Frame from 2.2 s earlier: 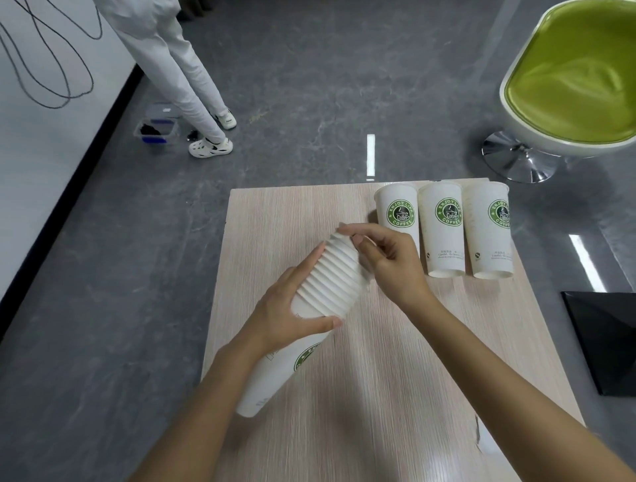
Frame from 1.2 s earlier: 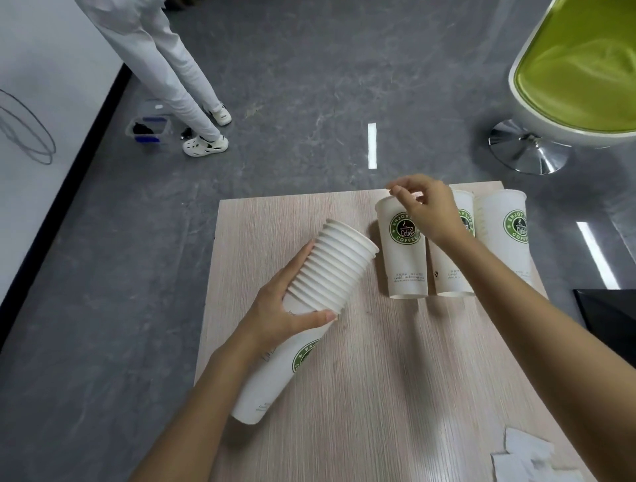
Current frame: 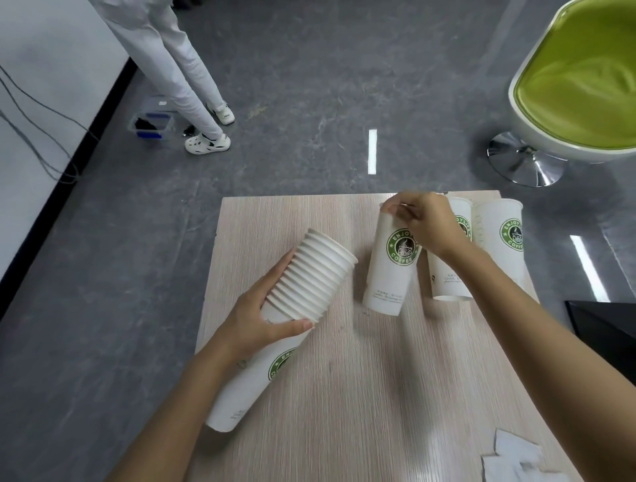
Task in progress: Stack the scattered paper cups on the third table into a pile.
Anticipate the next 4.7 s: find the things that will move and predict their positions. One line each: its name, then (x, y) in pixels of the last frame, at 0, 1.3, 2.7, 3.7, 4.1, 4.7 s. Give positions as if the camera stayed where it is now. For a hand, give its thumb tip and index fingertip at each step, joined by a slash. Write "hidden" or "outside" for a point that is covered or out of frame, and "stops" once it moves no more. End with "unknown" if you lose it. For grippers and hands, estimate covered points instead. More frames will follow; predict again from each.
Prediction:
stack of white paper cups: (280, 328) (278, 380) (292, 396) (343, 333) (346, 314) (337, 313)
white paper cup with green logo: (394, 260) (366, 329) hidden hidden hidden hidden
white paper cup with green logo: (449, 266) (449, 266) (449, 266) (449, 266) (456, 250) (451, 251)
left hand: (315, 327)/(298, 249) (310, 396)/(299, 294) (332, 407)/(321, 306) (375, 340)/(362, 255) (375, 322)/(363, 243) (368, 320)/(356, 243)
right hand: (400, 209)/(384, 210) (387, 247)/(373, 240) (369, 297)/(344, 286) (452, 211)/(437, 209) (440, 202)/(432, 206) (436, 207)/(423, 211)

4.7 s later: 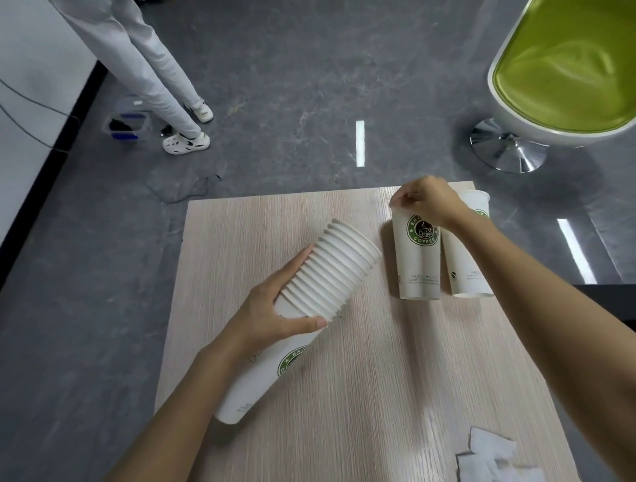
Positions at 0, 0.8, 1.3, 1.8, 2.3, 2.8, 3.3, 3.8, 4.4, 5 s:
stack of white paper cups: (296, 321) (269, 365) (271, 397) (271, 405) (270, 408) (285, 391) (313, 355) (325, 326) (348, 302) (339, 302)
white paper cup with green logo: (417, 248) (416, 243) (395, 290) hidden hidden hidden hidden hidden hidden hidden
white paper cup with green logo: (467, 256) (467, 256) (467, 256) (467, 256) (467, 256) (467, 256) (467, 256) (467, 256) (471, 244) (470, 250)
left hand: (328, 327)/(316, 246) (302, 377)/(292, 282) (305, 416)/(296, 307) (307, 428)/(297, 318) (311, 427)/(303, 318) (328, 408)/(317, 304) (345, 369)/(334, 275) (356, 340)/(345, 255) (379, 316)/(367, 236) (366, 318)/(356, 235)
right hand: (405, 202)/(392, 206) (457, 178)/(444, 171) (419, 230)/(408, 221) (353, 291)/(339, 285) (346, 304)/(329, 294) (368, 287)/(351, 283) (418, 239)/(405, 238) (445, 197)/(436, 199) (443, 194)/(438, 194) (450, 196)/(438, 200)

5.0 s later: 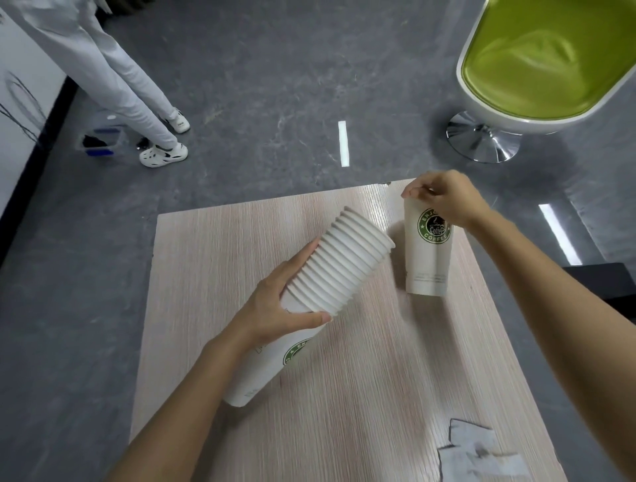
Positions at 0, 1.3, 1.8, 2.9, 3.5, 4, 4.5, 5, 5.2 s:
stack of white paper cups: (306, 306) (277, 360) (260, 374) (200, 269) (185, 239) (186, 245) (174, 252) (169, 262) (169, 262)
white paper cup with green logo: (428, 244) (327, 341) hidden hidden hidden hidden hidden hidden hidden
left hand: (333, 320)/(320, 238) (297, 405)/(284, 299) (289, 408)/(267, 303) (211, 320)/(154, 239) (199, 294)/(146, 234) (194, 303)/(148, 244) (176, 319)/(137, 258) (135, 324)/(104, 298) (139, 355)/(133, 348)
right hand: (414, 191)/(404, 197) (349, 261)/(333, 254) (321, 278)/(299, 263) (145, 305)/(182, 220) (140, 290)/(155, 203) (142, 304)/(153, 213) (140, 317)/(157, 228) (165, 324)/(194, 256) (218, 330)/(226, 288)

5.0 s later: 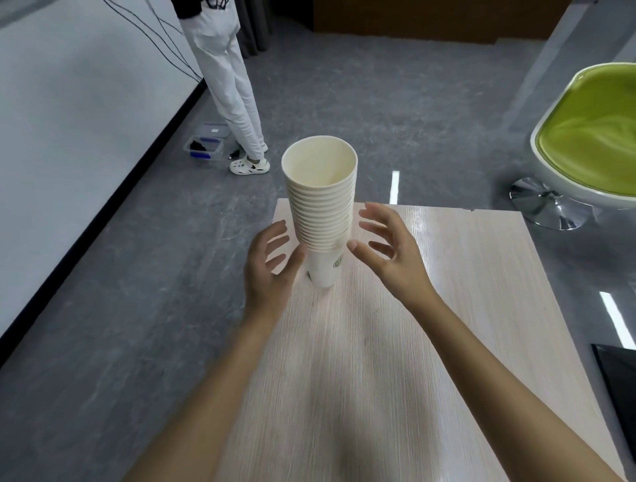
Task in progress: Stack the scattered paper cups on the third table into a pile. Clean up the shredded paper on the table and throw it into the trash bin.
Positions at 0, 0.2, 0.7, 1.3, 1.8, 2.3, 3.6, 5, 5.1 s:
white paper scraps: (527, 450) (527, 450) (527, 450) (527, 450) (527, 450) (513, 439) outside hidden hidden
left hand: (306, 248)/(288, 226) (307, 267)/(309, 259) (389, 321)/(406, 324) (507, 394)/(525, 401) (493, 441)/(491, 413) (484, 443)/(493, 413) outside unknown
right hand: (347, 241)/(363, 207) (376, 256)/(380, 233) (488, 329)/(472, 329) (628, 438)/(612, 434) (588, 468)/(576, 449) (519, 454)/(531, 430) outside unknown

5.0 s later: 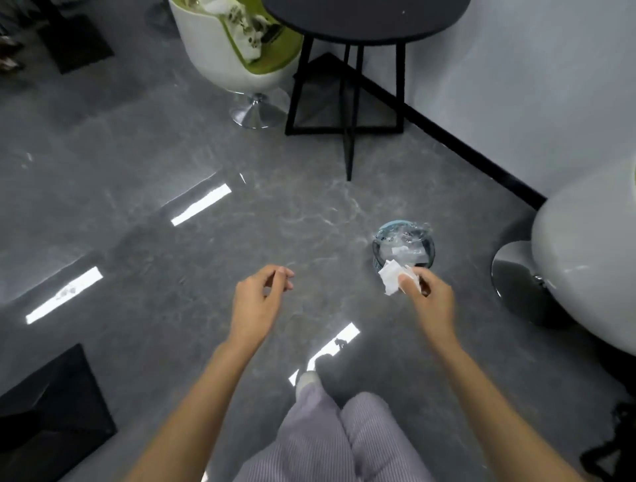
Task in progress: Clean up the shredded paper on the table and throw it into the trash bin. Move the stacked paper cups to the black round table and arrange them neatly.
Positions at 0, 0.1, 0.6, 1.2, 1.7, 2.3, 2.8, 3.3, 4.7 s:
white paper scraps: (396, 276) (403, 259) (411, 239) (405, 243) (405, 243) (405, 243) hidden hidden hidden
left hand: (279, 270)/(293, 279) (289, 247)/(302, 257) (350, 200)/(359, 205) (352, 209)/(360, 213) (335, 175)/(346, 179) (161, 240)/(184, 242) outside unknown
right hand: (403, 277)/(397, 278) (407, 259)/(404, 260) (417, 241)/(415, 240) (414, 234)/(418, 229) (385, 164)/(382, 164) (218, 202)/(212, 206) outside unknown

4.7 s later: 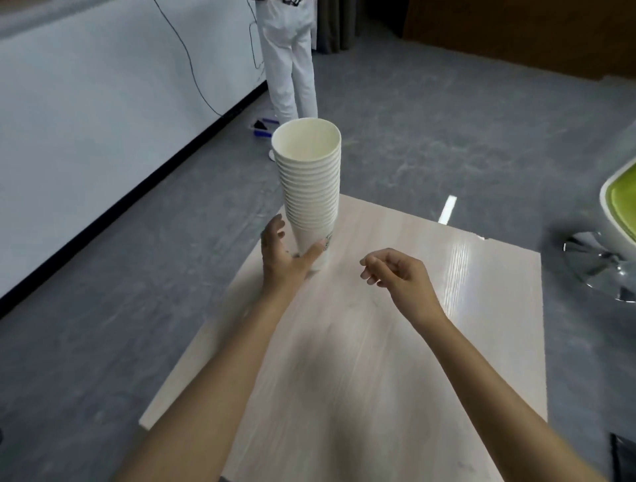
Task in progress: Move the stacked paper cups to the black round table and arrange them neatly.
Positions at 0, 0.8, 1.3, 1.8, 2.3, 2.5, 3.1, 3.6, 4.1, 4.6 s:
stack of white paper cups: (309, 194) (320, 211) (414, 288) outside outside outside outside outside outside outside
left hand: (323, 245)/(283, 218) (345, 248)/(310, 209) (459, 405)/(425, 307) outside unknown
right hand: (371, 260)/(361, 265) (402, 255)/(390, 262) outside/(579, 479) unknown

